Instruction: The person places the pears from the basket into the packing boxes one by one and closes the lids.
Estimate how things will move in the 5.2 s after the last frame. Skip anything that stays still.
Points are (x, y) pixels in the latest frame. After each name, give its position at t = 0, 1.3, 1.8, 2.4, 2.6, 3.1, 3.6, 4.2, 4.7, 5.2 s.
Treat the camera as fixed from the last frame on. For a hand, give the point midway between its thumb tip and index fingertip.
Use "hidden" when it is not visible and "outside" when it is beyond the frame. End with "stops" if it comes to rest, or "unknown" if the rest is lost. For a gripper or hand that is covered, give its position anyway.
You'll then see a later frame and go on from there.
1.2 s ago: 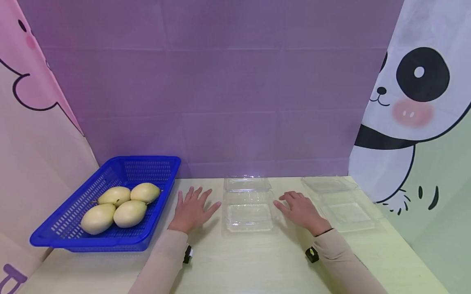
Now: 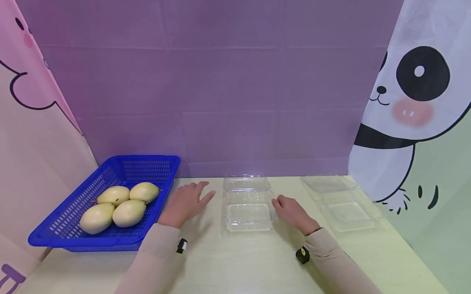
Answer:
left hand: (205, 187) (162, 180) (144, 189) (132, 203) (132, 206) (132, 207) (135, 207) (139, 207) (140, 207) (138, 201)

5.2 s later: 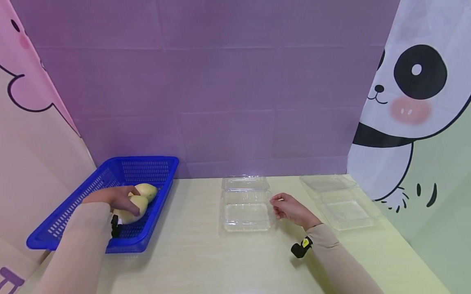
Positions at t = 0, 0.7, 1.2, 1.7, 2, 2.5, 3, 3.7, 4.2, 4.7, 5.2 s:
pale yellow pear: (132, 208) (133, 199) (137, 191) (150, 184) (162, 186) (179, 188) (194, 192) (220, 193) (236, 195) (247, 194) (253, 198)
left hand: (137, 203) (136, 194) (140, 187) (154, 180) (165, 182) (181, 185) (195, 188) (218, 192) (232, 194) (243, 191) (248, 196)

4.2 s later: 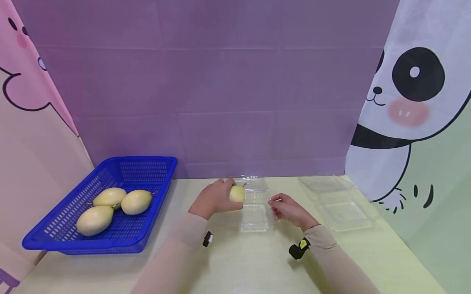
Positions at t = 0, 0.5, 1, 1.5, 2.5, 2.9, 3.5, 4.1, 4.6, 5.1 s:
pale yellow pear: (235, 196) (246, 194) (252, 199) (257, 206) (259, 209) stops
left hand: (231, 194) (242, 192) (247, 197) (252, 201) (254, 204) (254, 204) (251, 195) (242, 189) (231, 178) (220, 168)

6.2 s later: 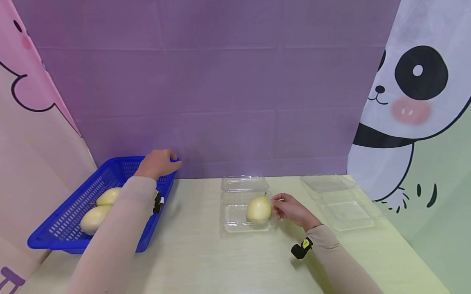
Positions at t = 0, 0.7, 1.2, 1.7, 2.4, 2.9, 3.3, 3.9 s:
left hand: (174, 162) (150, 182) (145, 192) (143, 196) (143, 198) (142, 198) (141, 198) (143, 189)

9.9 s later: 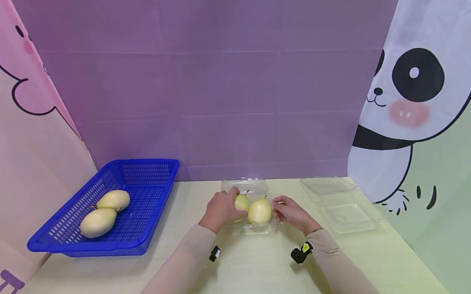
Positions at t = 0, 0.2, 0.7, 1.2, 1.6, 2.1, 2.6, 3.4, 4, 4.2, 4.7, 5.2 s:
left hand: (235, 203) (236, 204) (236, 205) (231, 196) (222, 189) (215, 189) (214, 192) (217, 192) stops

